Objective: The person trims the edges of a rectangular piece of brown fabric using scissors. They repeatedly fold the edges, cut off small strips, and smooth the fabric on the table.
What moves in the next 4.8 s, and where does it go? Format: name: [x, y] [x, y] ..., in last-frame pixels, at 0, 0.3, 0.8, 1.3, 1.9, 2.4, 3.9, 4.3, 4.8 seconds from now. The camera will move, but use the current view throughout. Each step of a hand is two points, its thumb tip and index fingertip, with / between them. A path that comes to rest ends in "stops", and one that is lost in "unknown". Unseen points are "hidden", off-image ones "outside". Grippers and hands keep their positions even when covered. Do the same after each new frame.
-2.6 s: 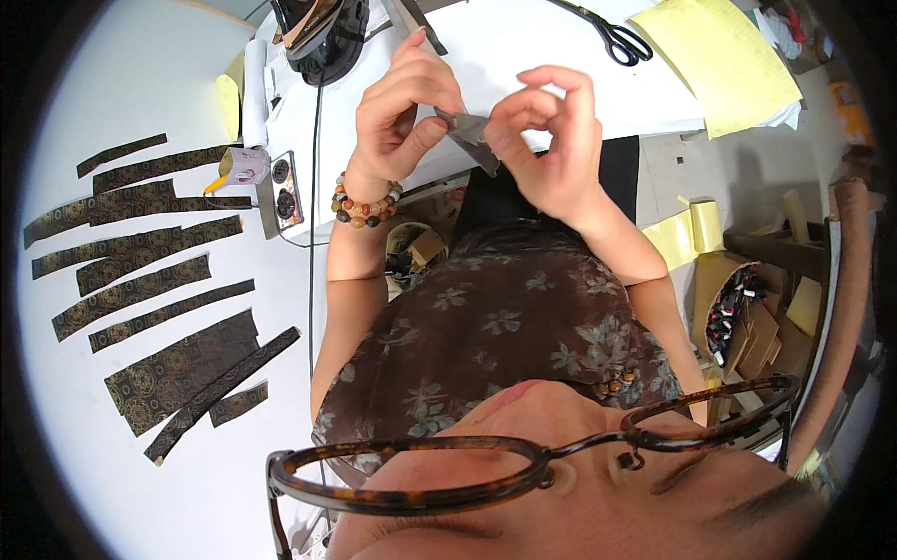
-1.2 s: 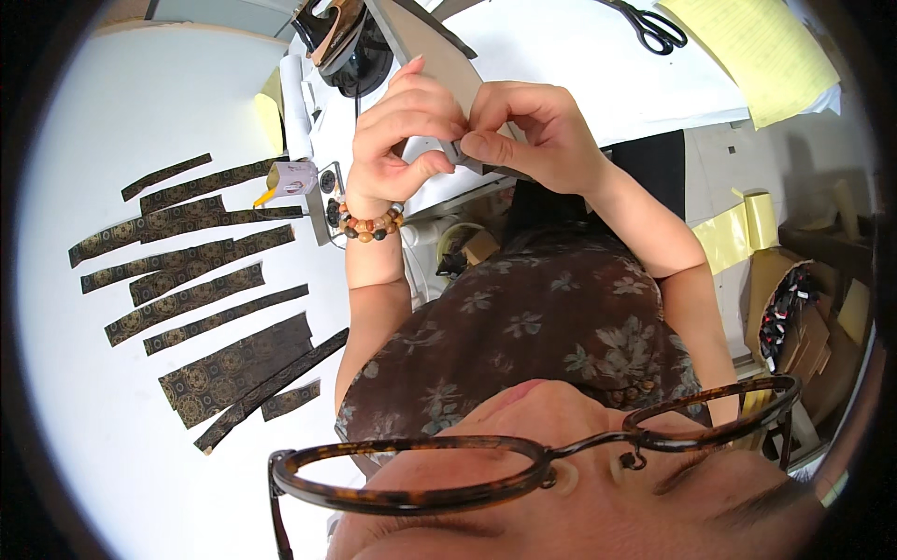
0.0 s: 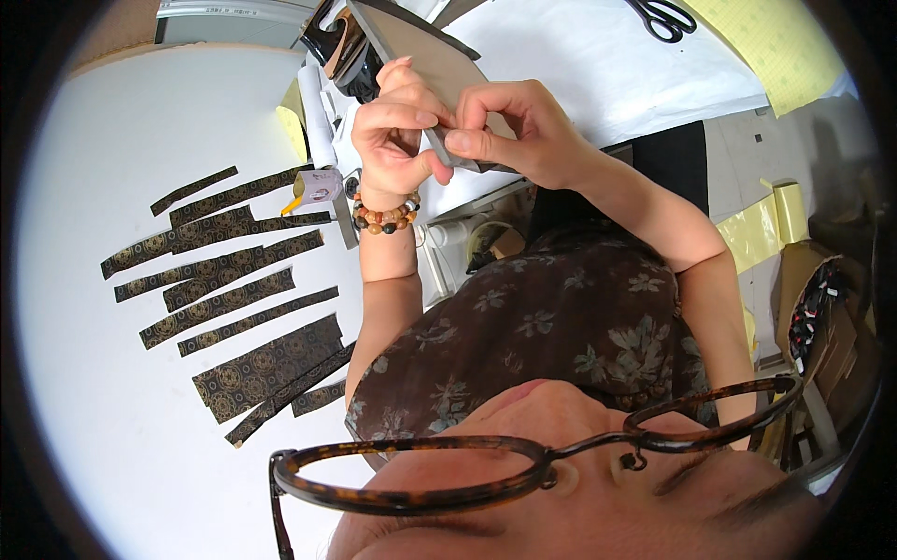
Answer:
brown fabric panel with gray edges: [437, 67] [443, 66] [451, 67] [424, 118] [406, 178] [400, 176] [400, 118] [395, 122] [384, 143]
black tailor's scissors: [649, 10] [649, 10] [649, 10] [649, 10] [649, 10] outside [427, 168] [430, 177] [427, 187]
left hand: [461, 180]/[423, 112] [461, 178]/[436, 118] [471, 180]/[464, 142] [302, 77]/[343, 42] [328, 40]/[358, 36] [320, 50]/[350, 38] [251, 117]/[254, 112] [248, 120]/[252, 117] [241, 128]/[249, 128]
right hand: [450, 148]/[478, 155] [447, 150]/[482, 153] [484, 137]/[489, 154] [433, 85]/[406, 99] [488, 90]/[483, 67] [624, 21]/[618, 5] [539, 206]/[485, 202] [538, 212]/[485, 208] [533, 216]/[484, 213]

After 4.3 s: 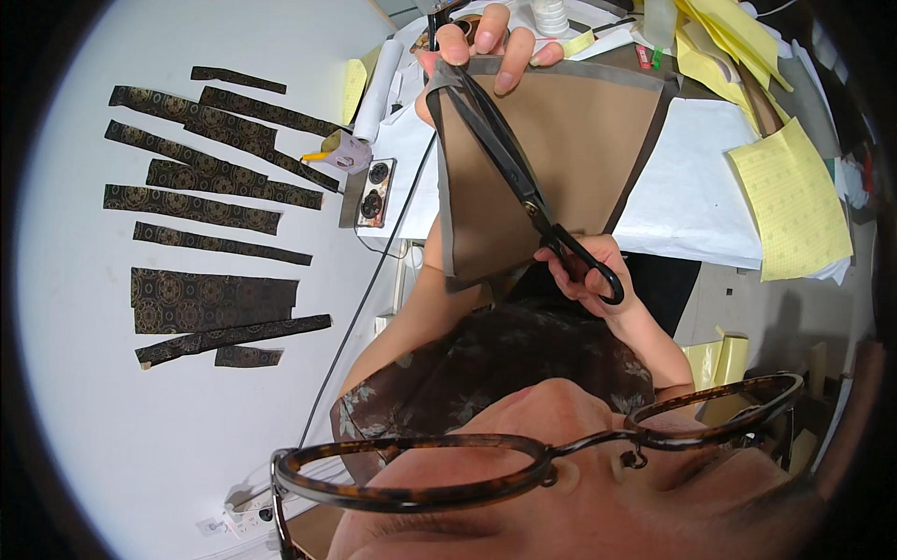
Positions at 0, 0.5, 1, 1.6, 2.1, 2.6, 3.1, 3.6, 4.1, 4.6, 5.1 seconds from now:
brown fabric panel with gray edges: [552, 154] [537, 164] [544, 156] [525, 180] [565, 214] [580, 181] [581, 187] [587, 195] [590, 192] [596, 196] [601, 196]
black tailor's scissors: [537, 210] [529, 216] [544, 214] [704, 180] [704, 192] stops
left hand: [417, 52]/[446, 56] [410, 54]/[439, 62] [416, 58]/[458, 67] [504, 84]/[533, 99] [624, 124]/[617, 142] [642, 110]/[624, 130] [646, 120]/[630, 135] [649, 125]/[638, 145] [644, 110]/[635, 143] stops
right hand: [600, 279]/[537, 256] [596, 281]/[538, 260] [616, 280]/[564, 267] [696, 206]/[708, 203] [646, 142]/[613, 177] [648, 140]/[631, 156] [650, 152]/[626, 171] [653, 164]/[630, 188] [644, 155]/[622, 183] [660, 146]/[638, 188] [674, 140]/[642, 152]

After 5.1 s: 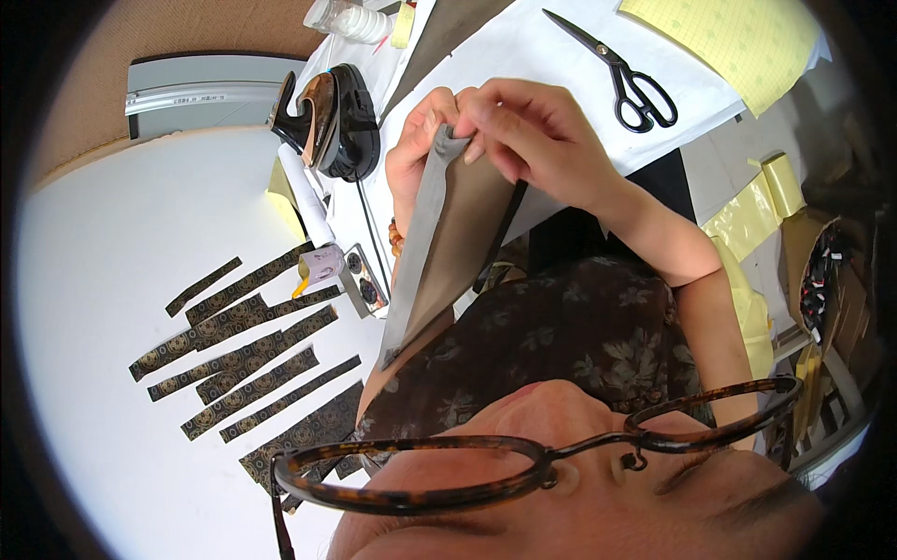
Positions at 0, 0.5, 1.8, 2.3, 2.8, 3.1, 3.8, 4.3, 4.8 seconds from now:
brown fabric panel with gray edges: [451, 235] [454, 231] [460, 240] [465, 237] [458, 247] [458, 245] [462, 252] [471, 248] [473, 247]
left hand: [427, 115]/[455, 139] [412, 114]/[440, 138] [438, 119]/[468, 142] [450, 114]/[466, 144] [449, 111]/[467, 144] [456, 112]/[469, 147] [462, 113]/[478, 148] [456, 111]/[472, 147] [452, 109]/[465, 144]
right hand: [472, 115]/[463, 148] [460, 145]/[475, 147] [474, 159]/[491, 179] [480, 157]/[502, 159] [488, 157]/[486, 195] [486, 154]/[492, 188] [487, 176]/[498, 203] [483, 173]/[511, 203] [479, 159]/[523, 177]

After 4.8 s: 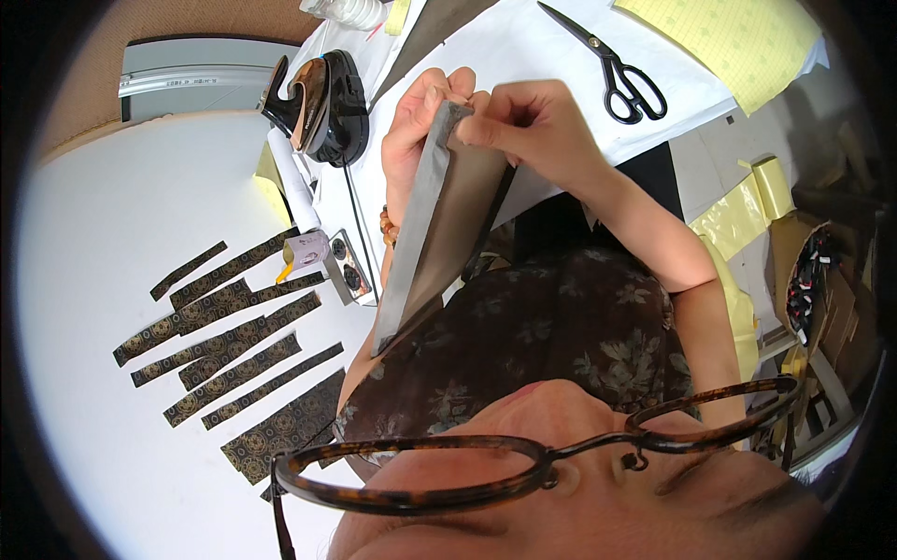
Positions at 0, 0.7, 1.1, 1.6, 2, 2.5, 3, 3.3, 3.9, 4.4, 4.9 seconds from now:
brown fabric panel with gray edges: [446, 217] [417, 235] [418, 235] [422, 234] [419, 206] [438, 151] [434, 175] [437, 185] [416, 202] [416, 201] [412, 208]
left hand: [427, 82]/[441, 117] [420, 87]/[450, 115] [418, 96]/[460, 121] [416, 96]/[430, 121] [353, 77]/[369, 83] [319, 218]/[328, 148] [370, 222]/[350, 200] [375, 223]/[357, 213] [382, 216]/[363, 216] [393, 208]/[368, 213] [390, 207]/[372, 204]
right hand: [453, 131]/[498, 150] [442, 139]/[451, 185] [446, 149]/[456, 177] [450, 161]/[461, 179] [478, 133]/[475, 111] [528, 74]/[524, 67] [491, 44]/[476, 33] [462, 97]/[474, 88] [392, 175]/[409, 154] [352, 224]/[376, 177] [354, 226]/[373, 195]

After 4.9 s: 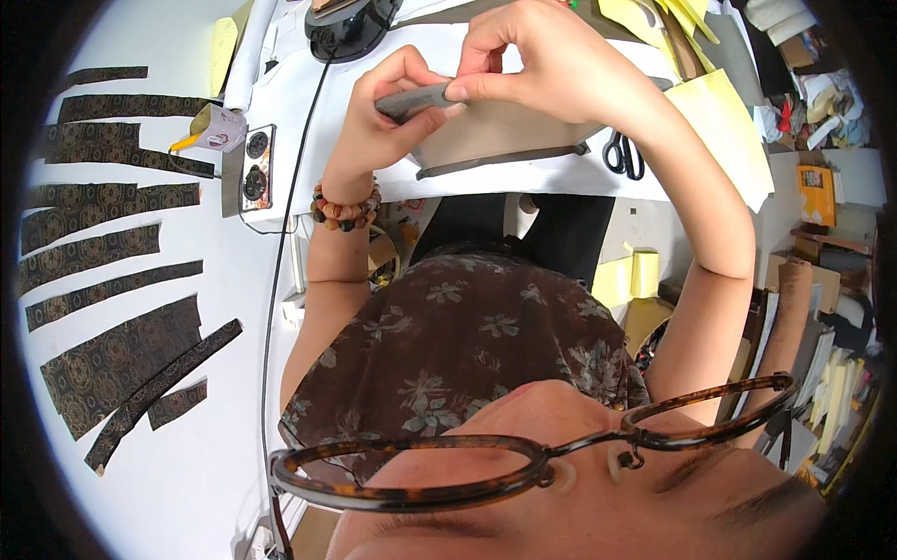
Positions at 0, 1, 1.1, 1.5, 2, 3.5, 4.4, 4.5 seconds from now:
brown fabric panel with gray edges: [505, 123] [488, 101] [487, 100] [472, 101] [477, 91] [486, 92] [513, 86] [514, 87]
black tailor's scissors: [621, 140] [618, 115] [618, 115] [577, 133] [485, 121] [641, 110] [627, 94] [627, 94]
left hand: [445, 110]/[436, 94] [416, 71]/[398, 63] [413, 68]/[397, 60] [379, 64]/[384, 60] [365, 56]/[390, 58] [382, 46]/[401, 58] [412, 54]/[440, 62] [413, 56]/[440, 63]
right hand: [456, 95]/[495, 84] [615, 151]/[630, 129] [617, 151]/[633, 130] [578, 189]/[592, 163] [532, 168]/[521, 153] [645, 151]/[657, 137] [440, 85]/[448, 81] [441, 83]/[448, 83]

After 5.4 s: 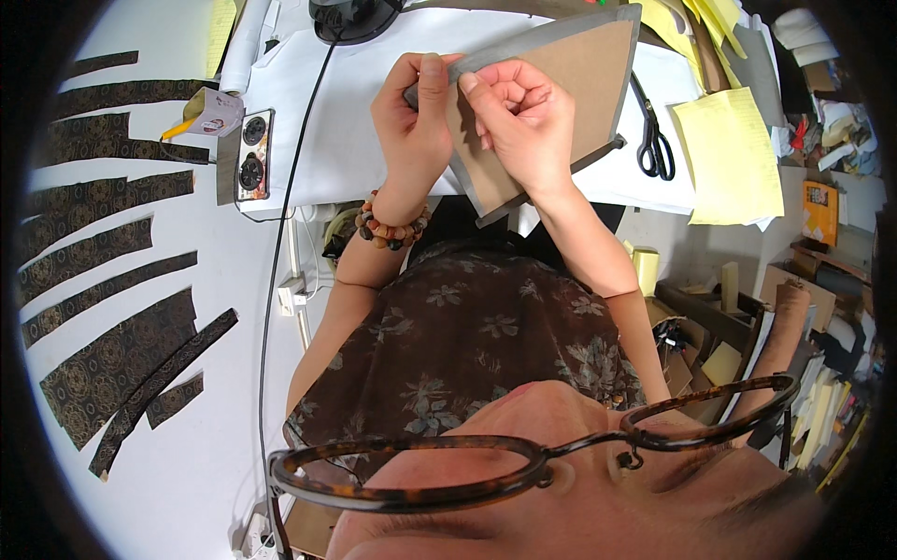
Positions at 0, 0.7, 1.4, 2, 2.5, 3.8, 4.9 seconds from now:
brown fabric panel with gray edges: [540, 101] [543, 102] [545, 107] [545, 109] [556, 107] [614, 112] [607, 109]
left hand: [434, 59]/[459, 63] [458, 73]/[468, 68] [475, 91]/[466, 62] [480, 99]/[470, 61] [490, 103]/[468, 56] [566, 134]/[567, 88] [545, 117]/[553, 90]
right hand: [466, 78]/[469, 90] [485, 85]/[496, 78] [519, 72]/[507, 79] [512, 78]/[509, 100] [511, 93]/[512, 110] [587, 126]/[575, 133] [568, 129]/[560, 137]

